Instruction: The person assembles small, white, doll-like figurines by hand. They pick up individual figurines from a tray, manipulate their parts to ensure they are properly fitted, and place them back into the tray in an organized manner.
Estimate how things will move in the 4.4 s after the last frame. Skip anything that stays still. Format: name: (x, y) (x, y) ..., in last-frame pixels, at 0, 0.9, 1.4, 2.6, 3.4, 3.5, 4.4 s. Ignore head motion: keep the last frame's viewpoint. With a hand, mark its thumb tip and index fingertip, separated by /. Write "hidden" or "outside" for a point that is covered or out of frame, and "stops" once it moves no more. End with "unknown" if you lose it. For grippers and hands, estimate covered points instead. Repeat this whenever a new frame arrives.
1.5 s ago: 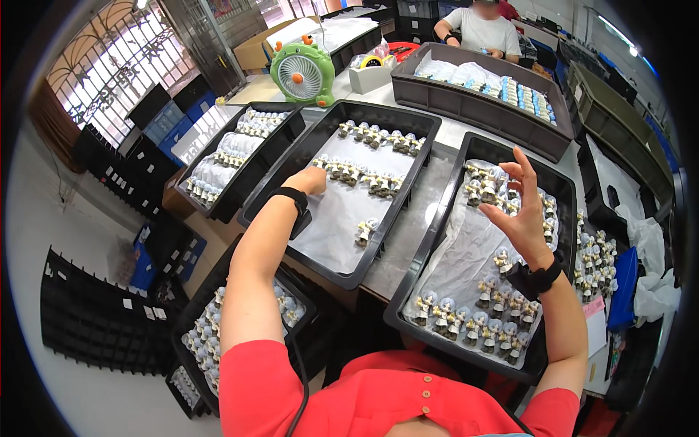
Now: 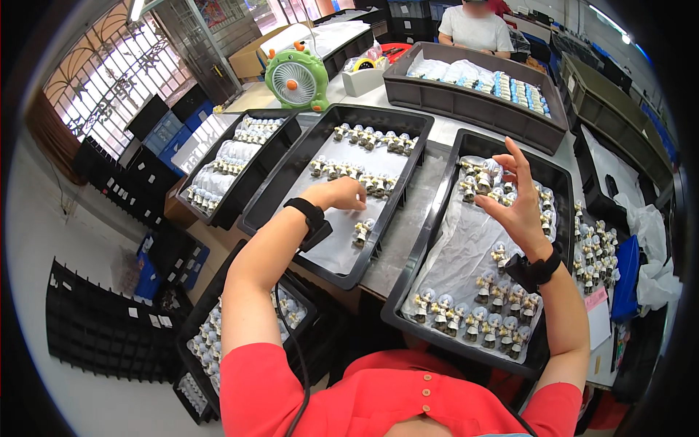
small white doll figurine: (486, 177) (485, 179) (480, 184) (472, 181) (467, 183) (468, 183) (413, 165)
left hand: (361, 209)/(359, 202) (461, 184)/(466, 151) (477, 193)/(483, 167) (457, 168)/(475, 161) (455, 169)/(473, 170) (456, 169)/(473, 170) (413, 162)/(418, 149)
right hand: (480, 198)/(509, 140) (474, 204)/(506, 142) (465, 214)/(489, 154) (469, 210)/(490, 149) (468, 208)/(492, 149) (468, 208)/(492, 150) (477, 199)/(479, 171)

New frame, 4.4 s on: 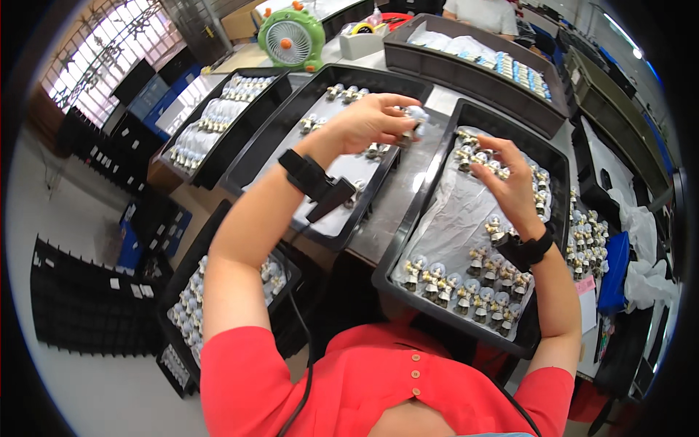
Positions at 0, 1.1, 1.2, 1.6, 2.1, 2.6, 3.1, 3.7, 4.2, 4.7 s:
small white doll figurine: (413, 123) (333, 189) stops
small white doll figurine: (495, 229) (495, 229) (495, 229) (481, 181) (479, 160) (476, 151) (471, 154) (485, 149) (481, 152) (476, 146)
left hand: (411, 124)/(416, 111) (342, 171)/(344, 154) (348, 164)/(348, 148) (470, 143)/(475, 126) (470, 154)/(477, 143) (457, 137)/(468, 135) (464, 146)/(463, 135) (464, 141)/(476, 145) (463, 140)/(481, 148) (463, 136)/(477, 131)
right hand: (475, 167)/(480, 139) (484, 212)/(486, 194) (486, 219)/(488, 200) (476, 190)/(477, 159) (472, 172)/(482, 142) (465, 181)/(481, 125) (463, 182)/(477, 129) (472, 178)/(506, 115) (461, 181)/(499, 115) (463, 179)/(489, 121)

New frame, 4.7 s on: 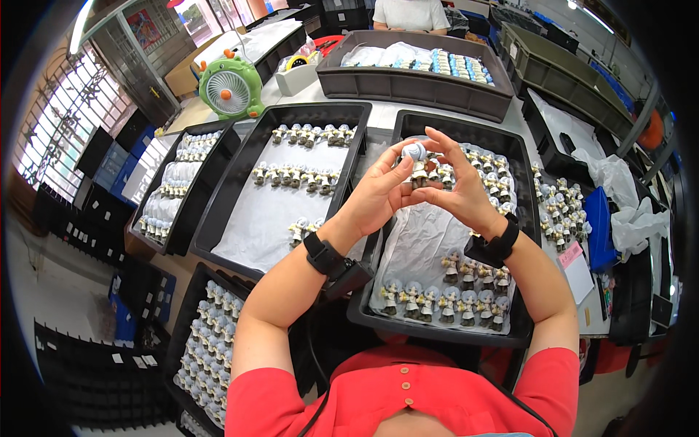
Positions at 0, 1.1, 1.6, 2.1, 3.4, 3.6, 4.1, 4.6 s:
small white doll figurine: (416, 164) (419, 163) (365, 155) (274, 224) (285, 228) stops
small white doll figurine: (450, 267) (450, 267) (450, 267) (450, 267) (425, 171) (424, 174) stops
left hand: (405, 153)/(421, 142) (398, 150)/(415, 140) (376, 149)/(376, 137) (285, 216)/(279, 203) (419, 168)/(425, 152) (414, 161)/(423, 149) stops
right hand: (416, 195)/(430, 129) (418, 189)/(427, 143) (419, 189)/(419, 166) (422, 187)/(419, 173) (421, 196)/(433, 128) stops

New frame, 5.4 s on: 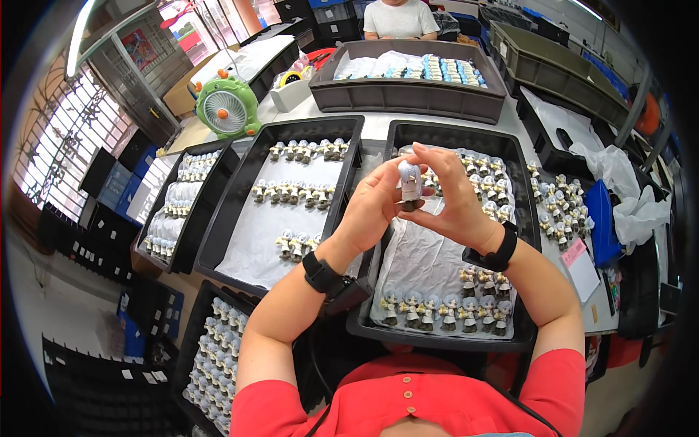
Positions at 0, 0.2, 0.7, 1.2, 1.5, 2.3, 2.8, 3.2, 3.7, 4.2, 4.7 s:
small white doll figurine: (410, 186) (411, 185) (405, 185) (403, 185) (399, 182) (401, 172) (291, 191) (269, 238) stops
small white doll figurine: hidden hidden hidden hidden hidden hidden hidden hidden (479, 240) (421, 167) (415, 177)
left hand: (403, 173)/(416, 154) (421, 192)/(424, 161) (399, 178)/(424, 160) (395, 169)/(420, 156) (385, 159)/(418, 158) (387, 163)/(401, 144) (300, 199)/(306, 182) (269, 238)/(276, 223) (270, 228)/(274, 213) (403, 151)/(406, 145) (408, 170)/(415, 160)
right hand: (408, 212)/(416, 144) (407, 215)/(409, 153) (408, 219)/(418, 138) (407, 214)/(408, 155) (410, 210)/(409, 161) (412, 199)/(419, 183) (416, 191)/(416, 182) (421, 193)/(421, 185) (465, 235)/(464, 212) (421, 186)/(416, 144) (408, 195)/(413, 152)

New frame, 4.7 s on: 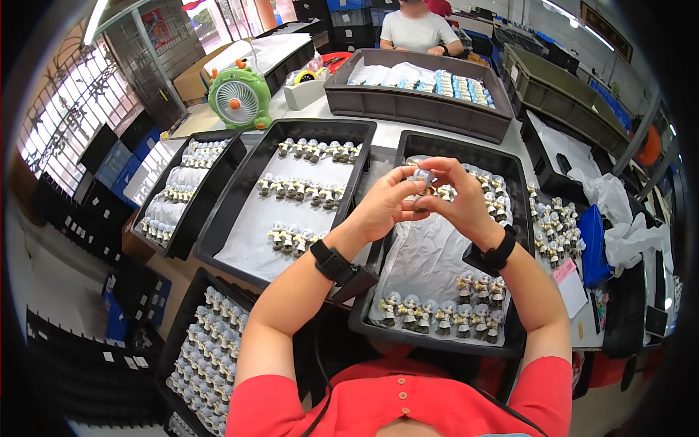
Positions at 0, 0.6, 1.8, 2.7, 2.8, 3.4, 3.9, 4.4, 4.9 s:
left hand: (419, 178)/(424, 170) (419, 180)/(423, 167) (405, 170)/(413, 158) (414, 176)/(420, 170) (418, 179)/(423, 171) (417, 178)/(431, 167) (405, 168)/(426, 166) (398, 165)/(422, 162) (398, 163)/(419, 162)
right hand: (417, 202)/(425, 162) (420, 212)/(428, 149) (422, 204)/(445, 138) (421, 207)/(440, 143) (419, 208)/(439, 143) (415, 214)/(442, 143) (417, 212)/(424, 157) (421, 205)/(433, 154) (421, 202)/(430, 161)

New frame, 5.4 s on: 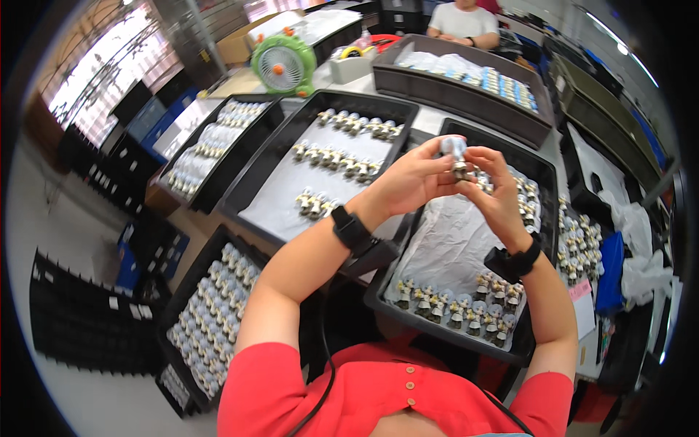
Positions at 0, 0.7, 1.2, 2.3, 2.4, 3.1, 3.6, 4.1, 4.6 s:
small white doll figurine: (457, 157) (291, 193) (290, 191) (298, 192) stops
small white doll figurine: (405, 292) (405, 292) (406, 291) (465, 186) (466, 184) (463, 175) (459, 175) (467, 171) (459, 173)
left hand: (449, 151)/(463, 142) (287, 193)/(292, 180) (288, 191)/(290, 179) (453, 162)/(459, 153) (457, 163)/(463, 153) (451, 159)/(460, 155) (455, 158)/(456, 160) (451, 156)/(465, 146) (467, 174)/(477, 166)
right hand: (461, 184)/(471, 152) (465, 181)/(467, 153) (418, 293)/(418, 267) (467, 190)/(466, 166) (468, 189)/(467, 164) (461, 200)/(464, 148) (456, 202)/(459, 153) (460, 196)/(481, 135) (456, 196)/(462, 153)

